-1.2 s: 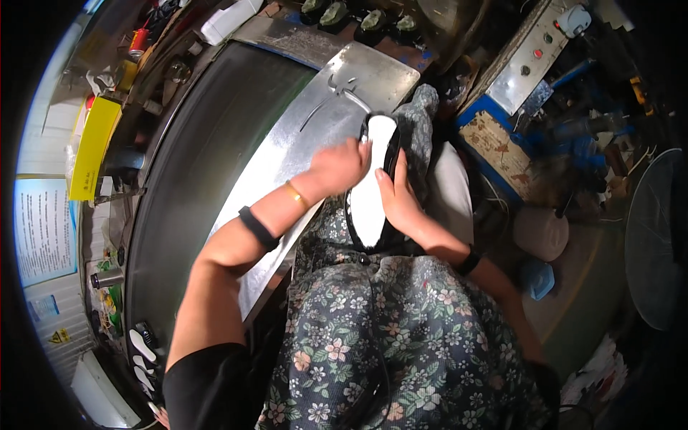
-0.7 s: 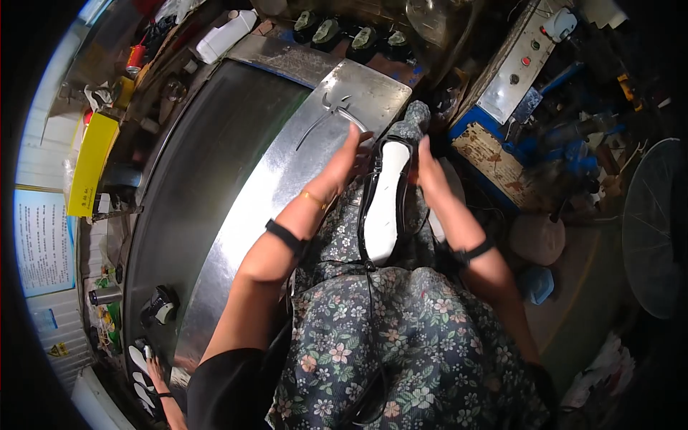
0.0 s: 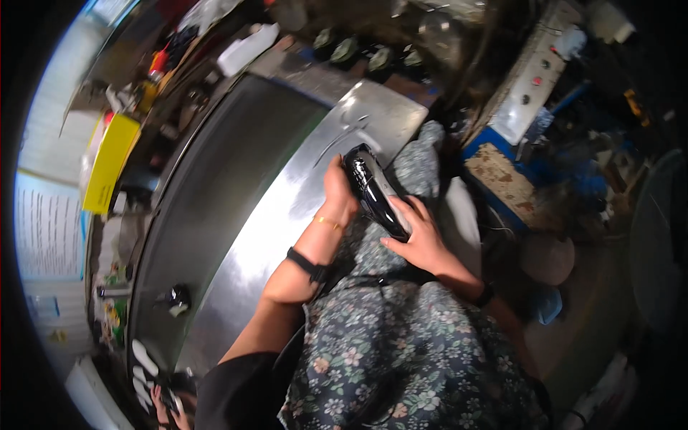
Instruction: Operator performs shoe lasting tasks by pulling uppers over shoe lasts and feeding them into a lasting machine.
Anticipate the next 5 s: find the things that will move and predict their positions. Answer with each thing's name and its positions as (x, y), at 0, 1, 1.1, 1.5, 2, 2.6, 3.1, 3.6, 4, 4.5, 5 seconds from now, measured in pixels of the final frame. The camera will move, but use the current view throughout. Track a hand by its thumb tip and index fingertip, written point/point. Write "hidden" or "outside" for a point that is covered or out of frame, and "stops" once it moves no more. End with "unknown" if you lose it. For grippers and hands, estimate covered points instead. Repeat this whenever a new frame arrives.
black shoe on last with white insole: (375, 193) (637, 137) (637, 140) (641, 152) (634, 136) (634, 127) (639, 116) hidden hidden hidden (644, 122)
black shoe on last with white insole: (176, 299) (176, 299) (176, 299) (176, 299) (176, 299) (176, 299) (176, 299) (176, 299) (177, 260) (199, 219) (409, 241)
left hand: (343, 157)/(360, 160) (405, 236)/(409, 225) (406, 237)/(411, 226) (420, 236)/(425, 225) (420, 236)/(425, 225) (414, 235)/(418, 224) (408, 234)/(414, 223) (215, 253)/(197, 252) (195, 254)/(188, 273) (224, 238)/(235, 234) (398, 163)/(411, 179)
right hand: (390, 239)/(400, 198) (626, 159)/(636, 139) (625, 162)/(635, 141) (629, 168)/(640, 154) (614, 148)/(626, 133) (615, 136)/(627, 124) (623, 122)/(633, 113) (605, 104)/(608, 99) (502, 229)/(505, 231) (451, 163)/(447, 154) (397, 213)/(405, 179)

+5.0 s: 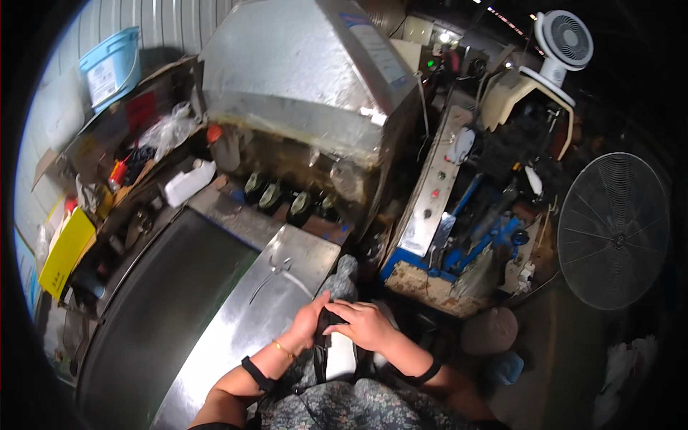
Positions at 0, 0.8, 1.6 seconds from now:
black shoe on last with white insole: (338, 346) (343, 331) (339, 335)
left hand: (323, 293)/(335, 304) (330, 286)/(330, 277) (336, 306)/(330, 296)
right hand: (327, 331)/(329, 305) (339, 304)/(340, 285) (340, 318)/(348, 326)

